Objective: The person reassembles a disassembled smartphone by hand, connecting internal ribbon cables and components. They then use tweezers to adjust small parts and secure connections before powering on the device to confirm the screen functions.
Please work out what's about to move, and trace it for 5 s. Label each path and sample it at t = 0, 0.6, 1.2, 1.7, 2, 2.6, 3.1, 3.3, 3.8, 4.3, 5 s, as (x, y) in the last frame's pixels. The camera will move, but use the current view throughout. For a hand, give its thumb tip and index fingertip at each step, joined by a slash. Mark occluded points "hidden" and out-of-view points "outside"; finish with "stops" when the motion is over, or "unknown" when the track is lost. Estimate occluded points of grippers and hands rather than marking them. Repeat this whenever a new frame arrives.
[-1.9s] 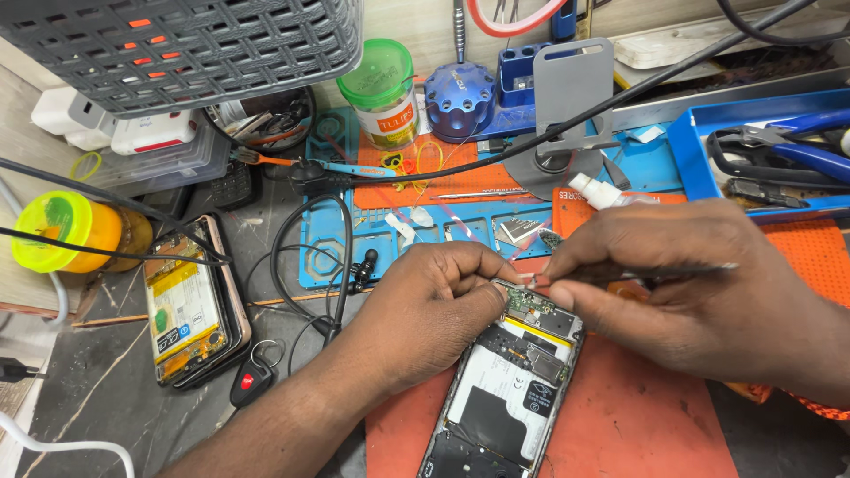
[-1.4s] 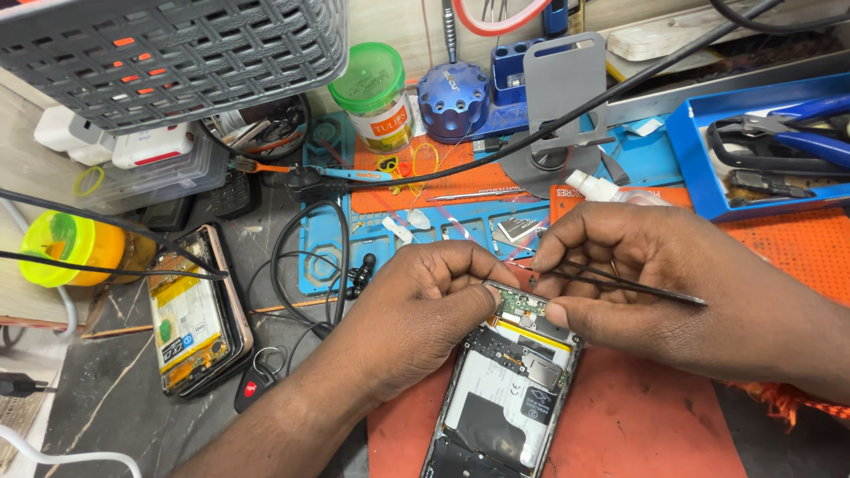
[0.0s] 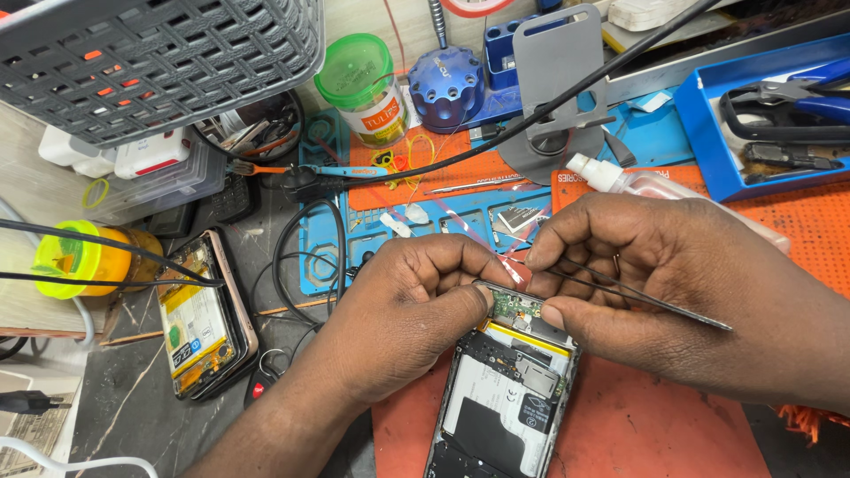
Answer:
black tweezers: (640, 297) (642, 299) (641, 304) (641, 277) (641, 269) (635, 276) (629, 286) (633, 287) (632, 279) (626, 354) (630, 313)
black phone speaker cover: (515, 364) (515, 364) (515, 364) (515, 364) (515, 364) (515, 364) (515, 364) (515, 364) (515, 364) (515, 364) (498, 315)
left hand: (488, 300)/(517, 291) (487, 303)/(518, 289) (492, 305)/(520, 293) (484, 344)/(534, 289) (489, 337)/(526, 290) (490, 306)/(518, 291) (488, 312)/(513, 296) (492, 314)/(516, 298) (480, 328)/(514, 296) (477, 284)/(504, 297) (453, 241)/(499, 292)
right hand: (555, 323)/(531, 280) (554, 329)/(536, 278) (556, 327)/(535, 278) (566, 300)/(543, 264) (565, 296)/(552, 248) (558, 302)/(546, 254) (551, 309)/(537, 265) (554, 310)/(540, 263) (557, 304)/(540, 256) (563, 389)/(544, 313) (564, 312)/(558, 285)

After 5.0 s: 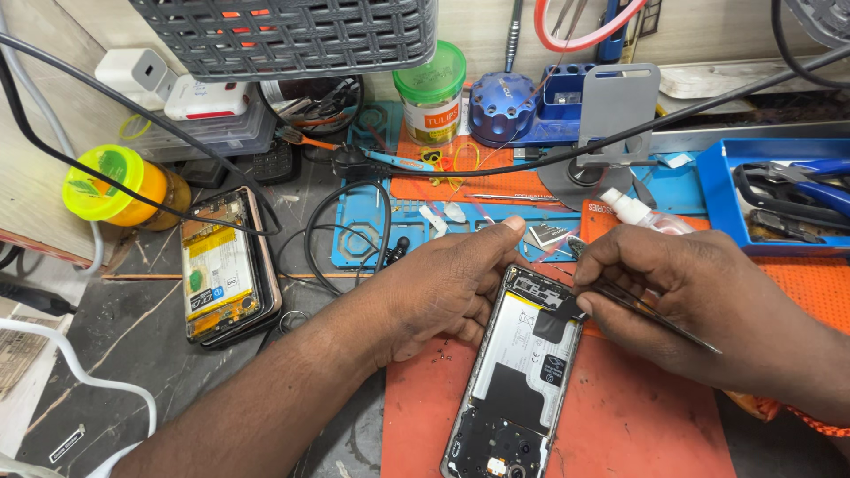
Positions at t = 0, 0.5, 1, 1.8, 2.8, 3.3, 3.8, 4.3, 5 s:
black tweezers: (656, 319) (667, 302) (670, 279) (649, 295) (661, 282) (647, 299) (635, 312) (632, 314) (646, 294)
black phone speaker cover: (546, 293) (550, 292) (552, 289) (552, 287) (561, 285) (551, 290) stops
left hand: (513, 222)/(536, 282) (529, 249)/(529, 288) (524, 242)/(536, 280) (525, 314)/(535, 294) (530, 307)/(541, 284) (520, 315)/(546, 292) (507, 312)/(535, 297) (517, 301)/(539, 303) (517, 278)/(532, 299)
right hand: (594, 310)/(592, 285) (592, 311)/(590, 279) (609, 306)/(596, 257) (596, 310)/(586, 268) (604, 303)/(591, 265) (587, 316)/(585, 268) (588, 324)/(586, 279) (581, 313)/(583, 274) (598, 302)/(591, 270)

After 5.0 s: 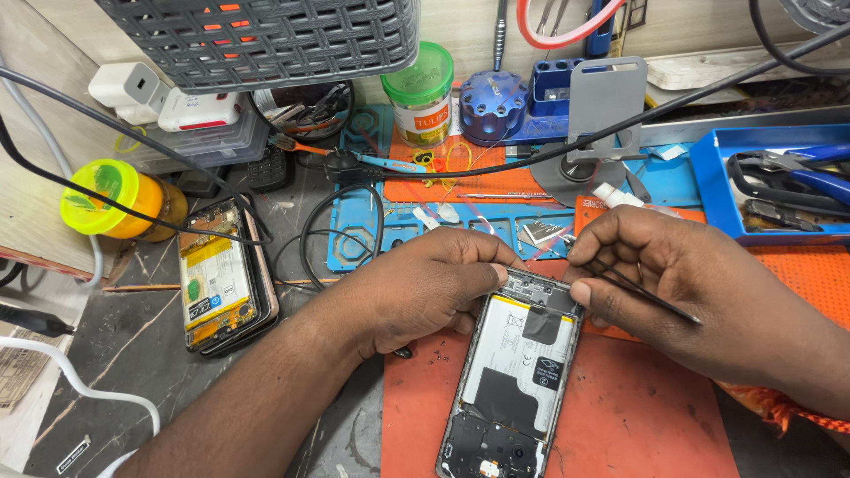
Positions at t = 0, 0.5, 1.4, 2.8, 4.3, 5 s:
black tweezers: (637, 291) (649, 293) (663, 275) (656, 283) (638, 295) (639, 291)
black phone speaker cover: (541, 291) (549, 292) (558, 293) (556, 281) stops
left hand: (508, 277)/(524, 298) (509, 276)/(525, 295) (525, 274)/(522, 295) (519, 277)/(540, 286) (541, 286)/(554, 273) (525, 290)/(561, 274)
right hand: (589, 299)/(583, 268) (584, 304)/(581, 279) (591, 296)/(590, 284) (574, 296)/(582, 285) (570, 302)/(573, 268) (566, 298)/(573, 275)

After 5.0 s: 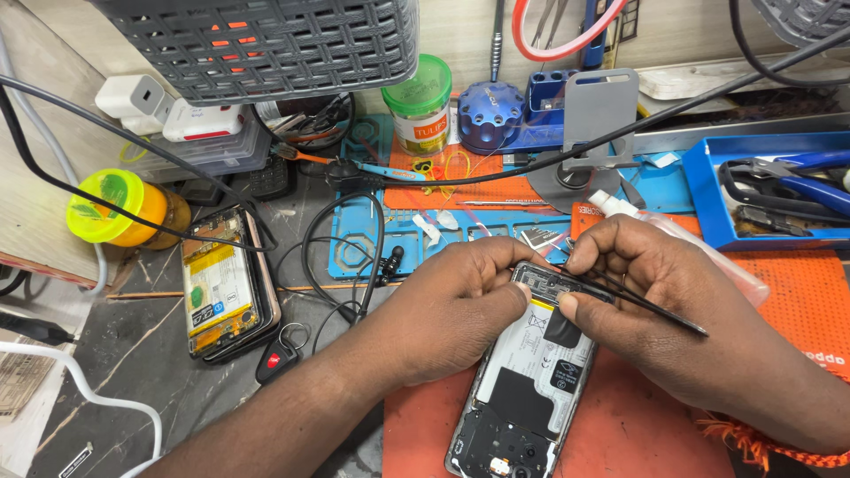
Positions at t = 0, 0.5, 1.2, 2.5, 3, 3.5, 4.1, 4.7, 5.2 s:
smartphone with open back: (527, 376) (525, 380) (528, 377) (509, 380) (511, 382) (513, 381) stops
black tweezers: (637, 300) (636, 291) (619, 294) (642, 286) (622, 293) (624, 272) (628, 271) (629, 276) (625, 283)
black phone speaker cover: (559, 288) (556, 291) (562, 289) (529, 286) (527, 285) (525, 284) (529, 287) stops
left hand: (525, 300)/(561, 284) (530, 302)/(559, 287) (524, 296)/(559, 282) (508, 285)/(536, 298) (503, 288)/(531, 305) (513, 290)/(538, 304) (511, 294)/(530, 306) (519, 295)/(537, 311) (516, 300)/(540, 308)
right hand: (566, 308)/(573, 284) (572, 314)/(577, 273) (561, 319)/(562, 282) (568, 304)/(564, 277) (548, 308)/(547, 284) (553, 296)/(551, 283) (558, 293)/(556, 284) (558, 302)/(554, 291) (550, 308)/(544, 299)

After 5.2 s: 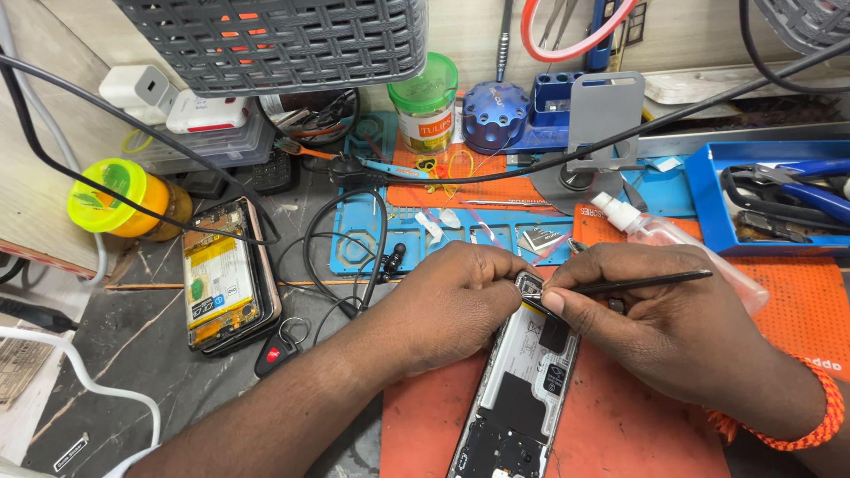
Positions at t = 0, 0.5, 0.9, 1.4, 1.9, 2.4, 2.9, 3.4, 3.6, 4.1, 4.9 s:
smartphone with open back: (518, 381) (515, 383) (514, 384) (512, 381) (513, 381) (501, 386) stops
black tweezers: (627, 283) (623, 291) (624, 287) (624, 293) (623, 293) (627, 311) (624, 305) (621, 328) (622, 330) (629, 334) (655, 246)
black phone speaker cover: (533, 288) (530, 289) (529, 290) (528, 290) (528, 290) (528, 294) (527, 299) (530, 303) (531, 302) (535, 307) (558, 314)
left hand: (518, 297)/(542, 306) (510, 299)/(529, 312) (507, 299)/(529, 309) (511, 298)/(533, 306) (511, 301)/(530, 306) (513, 300)/(511, 306) (513, 304)/(514, 317) (515, 307)/(515, 316) (509, 307)/(515, 317) (506, 307)/(510, 316) (531, 294)/(536, 310)
right hand: (552, 305)/(546, 297) (556, 318)/(548, 306) (556, 315)/(545, 301) (550, 317)/(543, 301) (548, 316)/(544, 300) (552, 325)/(552, 308) (551, 322)/(551, 308) (548, 339)/(547, 319) (556, 345)/(554, 325) (569, 351)/(567, 332) (591, 252)/(579, 229)

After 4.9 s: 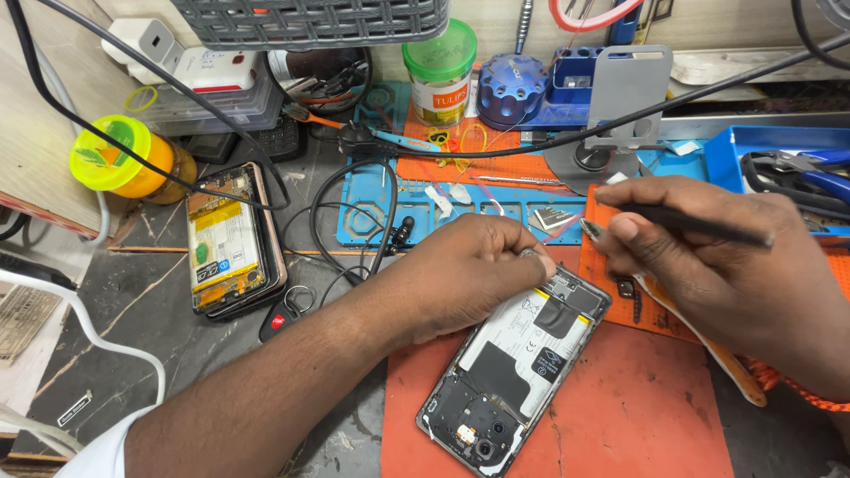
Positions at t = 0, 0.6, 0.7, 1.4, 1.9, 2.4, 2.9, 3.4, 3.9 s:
smartphone with open back: (513, 364) (482, 303) (481, 308) (506, 335) (579, 143) (572, 164) (563, 167) (574, 172) (560, 206)
black tweezers: (684, 222) (607, 251) (607, 249) (644, 267) hidden hidden hidden hidden hidden
black phone speaker cover: (575, 291) (545, 198) (551, 208) (553, 224) hidden hidden hidden hidden hidden
left hand: (548, 269)/(551, 286) (509, 180)/(521, 164) (516, 192)/(524, 178) (527, 220)/(531, 220) (452, 102)/(552, 174) (547, 197)/(553, 189) (541, 203)/(546, 191) (539, 211)/(553, 190) (520, 211)/(555, 186)
right hand: (616, 226)/(602, 203) (591, 274)/(662, 283) (596, 270)/(654, 278) (618, 278)/(583, 228) (630, 216)/(616, 211) (607, 240)/(638, 133) (606, 244)/(626, 148) (602, 252)/(582, 175) (582, 287)/(556, 215)

